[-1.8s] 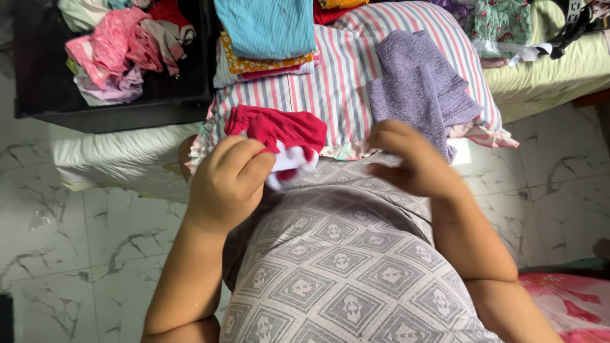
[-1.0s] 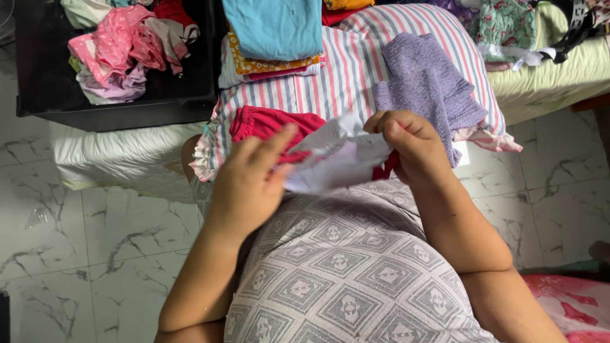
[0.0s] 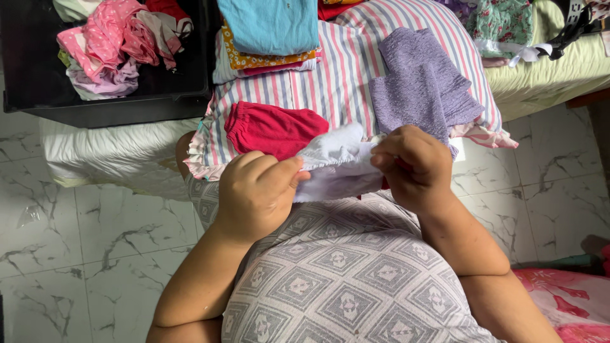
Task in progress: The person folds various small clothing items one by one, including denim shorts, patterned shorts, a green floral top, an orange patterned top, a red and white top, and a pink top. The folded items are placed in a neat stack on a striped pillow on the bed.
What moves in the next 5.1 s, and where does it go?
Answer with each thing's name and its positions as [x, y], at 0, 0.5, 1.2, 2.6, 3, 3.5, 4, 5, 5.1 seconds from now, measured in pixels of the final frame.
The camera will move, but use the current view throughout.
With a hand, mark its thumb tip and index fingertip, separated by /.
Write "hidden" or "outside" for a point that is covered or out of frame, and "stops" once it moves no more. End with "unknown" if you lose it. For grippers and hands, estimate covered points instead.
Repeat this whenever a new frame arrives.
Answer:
red and white top: [337, 167] [338, 169] [348, 190] [327, 133] [373, 141] [394, 172] [357, 139] [337, 115] [341, 111]
left hand: [307, 172]/[299, 161] [262, 165]/[248, 161] [297, 182]/[295, 172] [254, 148]/[242, 114] [245, 133]/[234, 122] [350, 174]/[353, 151] [265, 168]/[244, 150] [273, 123]/[256, 97] [315, 136]/[298, 109]
right hand: [375, 153]/[379, 152] [427, 134]/[430, 141] [419, 158]/[415, 155] [414, 121]/[407, 94] [455, 120]/[455, 102] [478, 131]/[464, 127] [500, 94]/[490, 87] [431, 89]/[430, 75] [400, 111]/[405, 91]

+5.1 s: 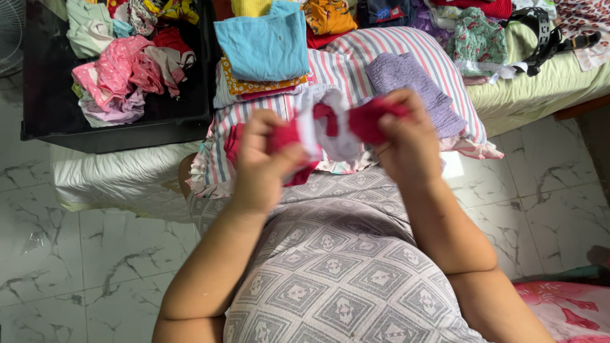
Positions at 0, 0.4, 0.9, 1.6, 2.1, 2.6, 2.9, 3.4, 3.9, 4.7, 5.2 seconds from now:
red and white top: [329, 127] [331, 160] [345, 144] [329, 146] [353, 158] [355, 200] [355, 178] [348, 150] [345, 183] outside [271, 17]
red ribbed shorts: [238, 145] [238, 145] [279, 157] [299, 122] [366, 91] [347, 148] [350, 146] [379, 127] [350, 152] outside [271, 51]
left hand: [305, 149]/[289, 125] [311, 171]/[292, 99] [260, 151]/[230, 123] [314, 176]/[303, 91] [339, 134]/[351, 59] [324, 187]/[337, 173] [340, 179]/[338, 149] [331, 165]/[334, 140] [315, 142]/[324, 131] [221, 91]/[212, 72] [276, 125]/[266, 95]
right hand: [383, 125]/[387, 107] [343, 145]/[349, 119] [360, 146]/[353, 137] [335, 126]/[336, 112] [374, 123]/[373, 70] [362, 187]/[353, 171] [366, 172]/[369, 157] [364, 156]/[365, 118] [369, 154]/[371, 148] [315, 34]/[302, 7] [295, 99]/[271, 54]

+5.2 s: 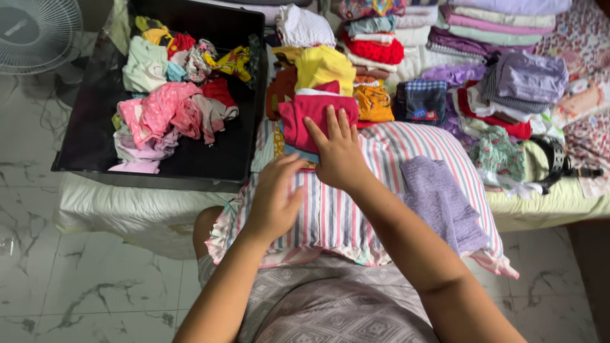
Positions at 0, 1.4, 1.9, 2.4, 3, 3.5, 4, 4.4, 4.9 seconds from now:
light pink ribbed shorts: [146, 150] [172, 148] [181, 173] [185, 171] [354, 212] [395, 228] [366, 221] [413, 198] [368, 220]
light pink ribbed top: hidden hidden [217, 178] [222, 180] [328, 256] [346, 271] stops
left hand: [303, 191]/[301, 163] [167, 131]/[154, 133] [148, 167]/[141, 162] [171, 171]/[165, 164] [324, 261]/[320, 234] [374, 246]/[369, 212] [295, 215]/[297, 194] [328, 213]/[346, 207] [339, 205]/[342, 186]
right hand: [323, 164]/[312, 121] [344, 224]/[362, 188] [345, 222]/[362, 187] [346, 222]/[363, 187] [344, 246]/[343, 206] [382, 269]/[394, 208] [410, 217]/[422, 210] [466, 203]/[463, 189] [391, 213]/[395, 194]

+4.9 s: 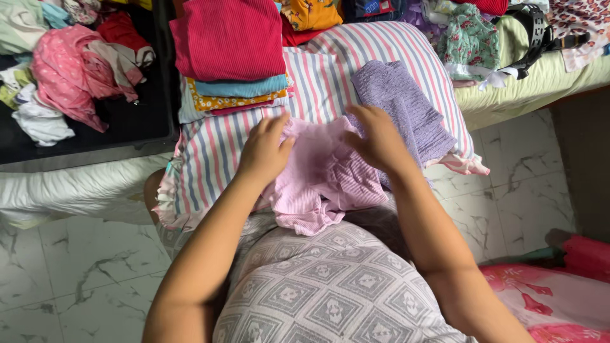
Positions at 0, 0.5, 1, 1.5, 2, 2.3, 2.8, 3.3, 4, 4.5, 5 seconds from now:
light pink ribbed shorts: [319, 157] [316, 166] [310, 189] [318, 207] [299, 139] [327, 135] [323, 99] [317, 121] stops
light pink ribbed top: [310, 214] [310, 214] [310, 214] [310, 214] [310, 214] [310, 214] [310, 214] [293, 183] [314, 132] [319, 149] [324, 150]
left hand: [291, 146]/[289, 125] [267, 167]/[279, 155] [261, 179]/[240, 171] [257, 189]/[260, 174] [321, 176]/[306, 119] [331, 158]/[305, 89] [292, 156]/[312, 143] [294, 202]/[302, 198] [248, 147]/[243, 128] [278, 197]/[290, 191] [291, 188]/[288, 189]
right hand: [347, 142]/[348, 119] [360, 142]/[358, 137] [388, 154]/[407, 144] [381, 164]/[392, 152] [338, 151]/[343, 119] [358, 124]/[353, 95] [348, 150]/[341, 146] [336, 215]/[311, 175] [391, 98]/[397, 86] [374, 201]/[364, 195] [364, 198]/[375, 184]

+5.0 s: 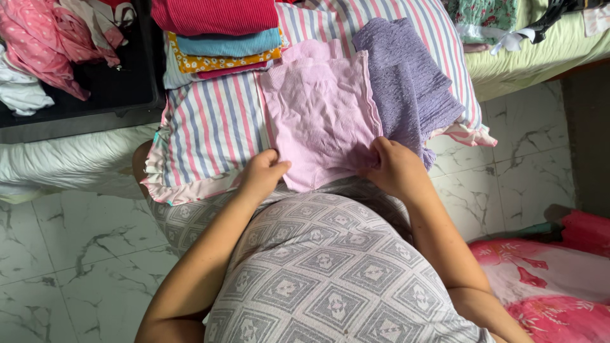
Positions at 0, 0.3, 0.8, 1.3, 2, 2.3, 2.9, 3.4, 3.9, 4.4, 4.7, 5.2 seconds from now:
light pink ribbed top: [322, 122] [327, 128] [329, 129] [337, 128] [327, 156] [320, 162] [290, 157] [323, 146] [277, 183] [269, 224] [308, 164] outside
left hand: [288, 163]/[285, 164] [283, 172]/[292, 147] [276, 104]/[268, 85] [266, 107]/[268, 89] [253, 132]/[254, 116] [265, 138]/[256, 139] [207, 122]/[222, 130] [264, 144]/[267, 144] [200, 143]/[255, 125] [198, 162]/[250, 153] [231, 205]/[235, 187] [137, 75]/[129, 52]
right hand: [364, 171]/[376, 157] [377, 177]/[380, 174] [359, 78]/[364, 60] [406, 69]/[408, 60] [416, 142]/[414, 143] [375, 151]/[403, 155] [371, 136]/[374, 131] [412, 97]/[397, 97] [316, 157]/[313, 137] [356, 220]/[333, 210] [401, 138]/[395, 125] [555, 13]/outside

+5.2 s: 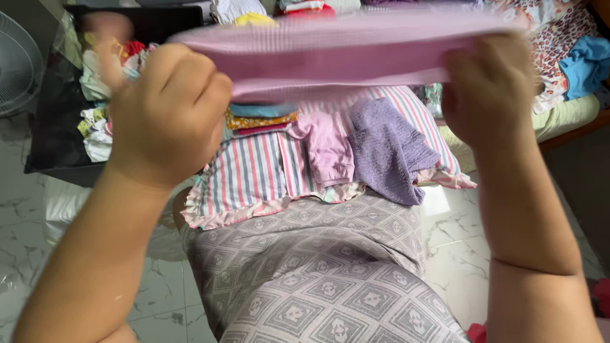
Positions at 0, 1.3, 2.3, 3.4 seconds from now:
light pink ribbed top: [338, 57] [287, 192] [335, 170] [326, 140]
left hand: [221, 103]/[220, 92] [237, 157]/[246, 140] [294, 212]/[298, 194] [274, 138]/[264, 114]
right hand: [451, 73]/[445, 66] [339, 159]/[326, 148] [382, 215]/[373, 207] [382, 132]/[386, 112]

